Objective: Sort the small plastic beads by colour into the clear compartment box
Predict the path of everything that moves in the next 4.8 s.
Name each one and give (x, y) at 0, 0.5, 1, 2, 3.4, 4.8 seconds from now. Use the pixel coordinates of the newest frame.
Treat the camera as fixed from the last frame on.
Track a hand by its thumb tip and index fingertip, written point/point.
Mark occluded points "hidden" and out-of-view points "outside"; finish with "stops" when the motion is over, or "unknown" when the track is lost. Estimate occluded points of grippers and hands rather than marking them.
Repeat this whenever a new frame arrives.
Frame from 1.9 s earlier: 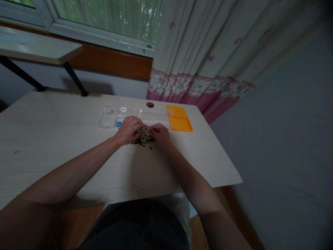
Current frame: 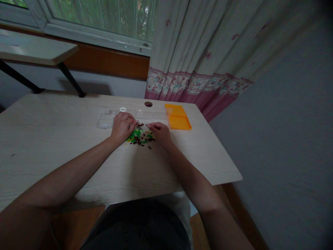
left hand: (137, 122)/(136, 124) (137, 122)/(136, 123) (137, 122)/(137, 123) (138, 123)/(137, 124) (142, 129)/(143, 128) (137, 123)/(141, 121)
right hand: (148, 125)/(147, 126) (150, 124)/(149, 126) (154, 123)/(153, 126) (147, 135)/(145, 135) (147, 131)/(145, 132) (144, 137)/(142, 138)

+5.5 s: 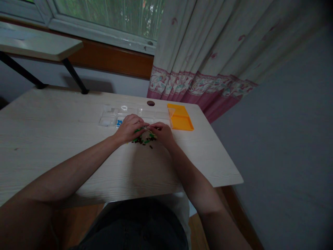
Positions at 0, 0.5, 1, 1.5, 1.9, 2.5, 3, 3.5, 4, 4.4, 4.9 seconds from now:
left hand: (146, 130)/(149, 125) (145, 130)/(147, 127) (142, 123)/(142, 124) (142, 123)/(142, 124) (141, 122)/(142, 124) (141, 123)/(141, 121) (139, 121)/(141, 118) (144, 127)/(147, 122) (145, 131)/(146, 128) (144, 127)/(144, 125) (140, 120)/(138, 121)
right hand: (149, 127)/(148, 128) (147, 127)/(147, 128) (143, 138)/(141, 136) (144, 142)/(141, 141) (144, 141)/(142, 142) (148, 131)/(145, 132) (151, 128)/(148, 128) (148, 128)/(147, 128) (145, 127)/(146, 133) (149, 124)/(145, 130) (149, 124)/(145, 130)

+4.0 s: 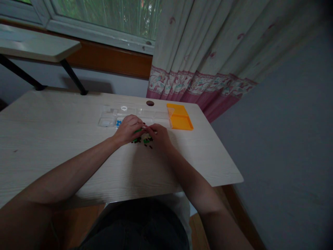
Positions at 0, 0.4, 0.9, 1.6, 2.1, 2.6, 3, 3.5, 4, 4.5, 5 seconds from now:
left hand: (145, 131)/(145, 128) (144, 127)/(144, 125) (139, 121)/(137, 121) (139, 121)/(137, 122) (139, 121)/(138, 122) (140, 122)/(138, 123) (142, 125)/(142, 125) (146, 134)/(144, 128) (145, 130)/(144, 128) (140, 122)/(138, 124) (139, 121)/(138, 122)
right hand: (144, 127)/(145, 133) (148, 124)/(144, 130) (148, 125)/(145, 130) (144, 131)/(143, 131) (141, 143)/(138, 140) (143, 137)/(141, 138) (146, 130)/(145, 131) (146, 126)/(145, 128) (147, 124)/(145, 128) (145, 132)/(144, 132) (143, 137)/(143, 136)

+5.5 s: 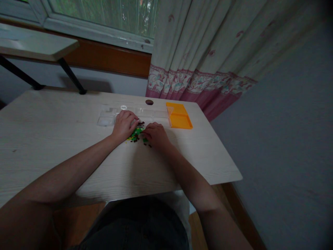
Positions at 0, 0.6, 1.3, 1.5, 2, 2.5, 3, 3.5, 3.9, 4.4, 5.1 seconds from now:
left hand: (139, 121)/(138, 120) (138, 120)/(139, 118) (138, 121)/(140, 118) (140, 124)/(143, 121) (144, 129)/(144, 126) (140, 122)/(139, 123) (138, 120)/(139, 124) (139, 120)/(139, 124) (139, 120)/(138, 124) (140, 122)/(140, 121) (141, 123)/(141, 122)
right hand: (143, 134)/(142, 134) (144, 135)/(143, 134) (144, 136)/(142, 136) (144, 131)/(143, 130) (145, 126)/(145, 127) (146, 144)/(150, 151) (151, 123)/(152, 132) (147, 127)/(152, 135) (148, 127)/(150, 134) (153, 123)/(152, 128) (152, 124)/(153, 130)

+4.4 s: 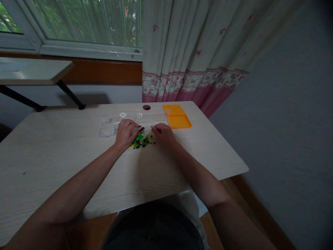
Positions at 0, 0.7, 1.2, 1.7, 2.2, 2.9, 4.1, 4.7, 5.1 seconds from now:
left hand: (141, 128)/(140, 127) (141, 129)/(141, 128) (141, 130)/(140, 128) (140, 129)/(139, 128) (139, 128)/(138, 128) (138, 128)/(139, 126) (142, 133)/(145, 132) (145, 136)/(147, 129) (145, 136)/(148, 132)
right hand: (152, 127)/(153, 132) (152, 129)/(153, 134) (155, 136)/(153, 135) (153, 137)/(152, 137) (153, 137)/(152, 137) (155, 137)/(152, 137) (155, 140)/(151, 141) (148, 133)/(148, 132) (146, 134)/(147, 135)

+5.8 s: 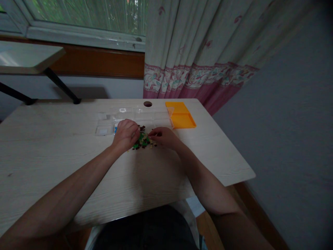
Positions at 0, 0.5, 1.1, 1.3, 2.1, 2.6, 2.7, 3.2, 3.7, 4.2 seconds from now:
left hand: (139, 130)/(139, 132) (139, 129)/(138, 132) (140, 128)/(140, 129) (141, 129)/(140, 127) (138, 127)/(140, 124) (142, 131)/(145, 128) (144, 134)/(148, 130) (145, 134)/(146, 130) (142, 130)/(142, 128) (142, 128)/(141, 127)
right hand: (149, 138)/(147, 137) (152, 142)/(148, 142) (151, 142)/(149, 141) (151, 142)/(150, 141) (151, 134)/(148, 134) (150, 132)/(149, 132) (149, 132)/(148, 132) (147, 129)/(146, 134) (148, 130)/(146, 131) (149, 138)/(145, 137)

